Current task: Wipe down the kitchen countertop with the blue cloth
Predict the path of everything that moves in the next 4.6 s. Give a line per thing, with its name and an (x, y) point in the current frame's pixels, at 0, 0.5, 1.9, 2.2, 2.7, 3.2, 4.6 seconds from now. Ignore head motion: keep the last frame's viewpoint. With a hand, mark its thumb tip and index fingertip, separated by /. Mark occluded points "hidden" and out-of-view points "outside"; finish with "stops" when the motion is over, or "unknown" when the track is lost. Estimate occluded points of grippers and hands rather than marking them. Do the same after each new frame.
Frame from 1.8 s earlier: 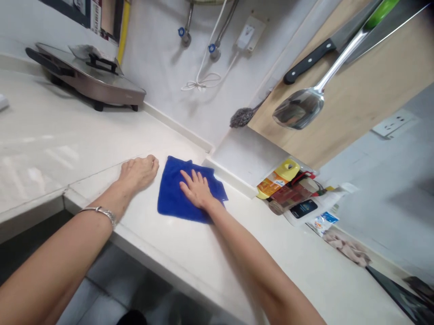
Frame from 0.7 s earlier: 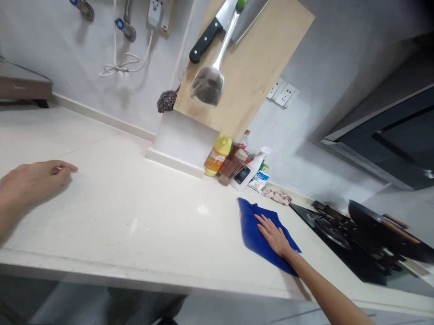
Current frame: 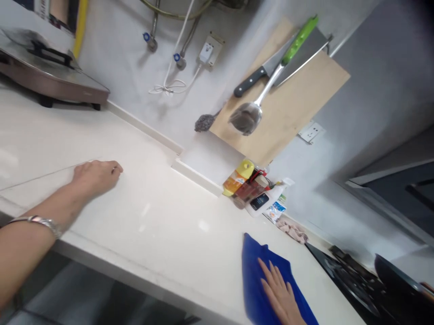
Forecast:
blue cloth: (271, 284) (165, 242) (152, 160) (123, 158) (120, 210) (194, 249) (215, 225)
left hand: (117, 171)/(119, 171) (118, 169)/(117, 173) (117, 189)/(124, 192) (126, 177)/(127, 180) (99, 153)/(109, 154) (194, 235)/(190, 218) (230, 234)/(227, 215)
right hand: (261, 281)/(259, 262) (155, 238)/(151, 212) (143, 152)/(151, 150) (107, 150)/(115, 144) (100, 209)/(96, 187) (186, 252)/(183, 224) (268, 236)/(260, 232)

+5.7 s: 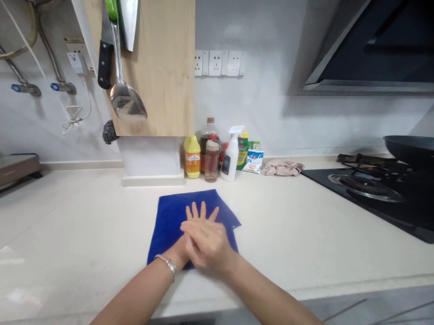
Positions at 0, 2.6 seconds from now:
blue cloth: (192, 226) outside
left hand: (216, 227)/(217, 209) outside

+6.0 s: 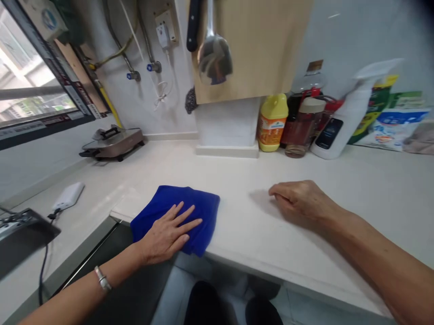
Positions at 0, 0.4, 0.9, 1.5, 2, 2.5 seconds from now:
blue cloth: (178, 219) (249, 237) (306, 256) (189, 225) (224, 231) (317, 253)
left hand: (189, 237)/(203, 221) (274, 279)/(301, 264) (347, 316)/(358, 279) (201, 243)/(203, 223) (272, 273)/(261, 224) (306, 279)/(329, 249)

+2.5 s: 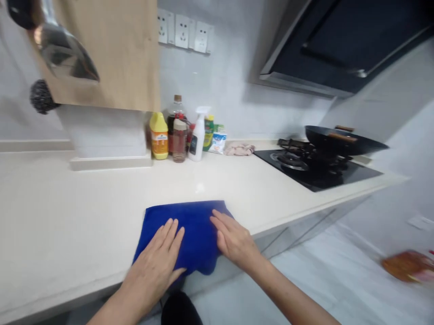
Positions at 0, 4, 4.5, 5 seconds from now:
blue cloth: (184, 237) hidden (326, 197) (262, 224)

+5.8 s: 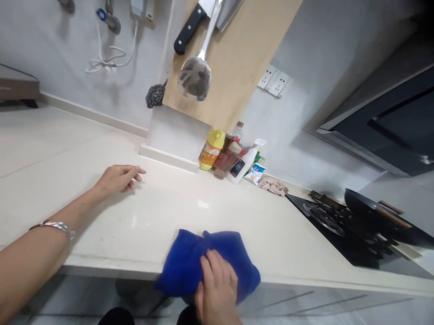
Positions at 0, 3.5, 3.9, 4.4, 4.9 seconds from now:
blue cloth: (207, 265) (205, 230) (204, 246) (230, 218) (221, 201)
right hand: (206, 284)/(201, 259) (202, 220)/(203, 205) (206, 250)/(200, 224) (225, 207)/(225, 197) (216, 190)/(222, 187)

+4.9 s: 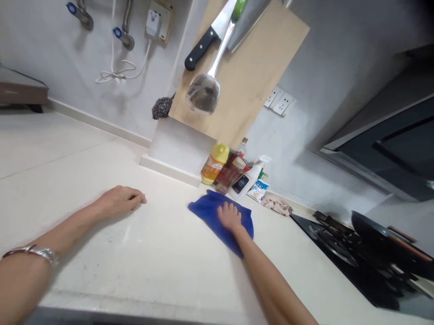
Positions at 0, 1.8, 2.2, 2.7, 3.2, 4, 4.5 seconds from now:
blue cloth: (224, 219) (179, 238) (145, 205) (118, 183) (107, 223) (242, 299) (225, 297)
left hand: (144, 197)/(142, 207) (18, 208)/(35, 204) (20, 209)/(37, 207) (16, 201)/(36, 196) (9, 185)/(24, 183) (22, 200)/(26, 189) (31, 206)/(34, 197)
right hand: (219, 207)/(225, 203) (171, 222)/(168, 206) (136, 190)/(139, 180) (105, 173)/(114, 164) (76, 223)/(97, 195) outside/(216, 302) outside/(203, 314)

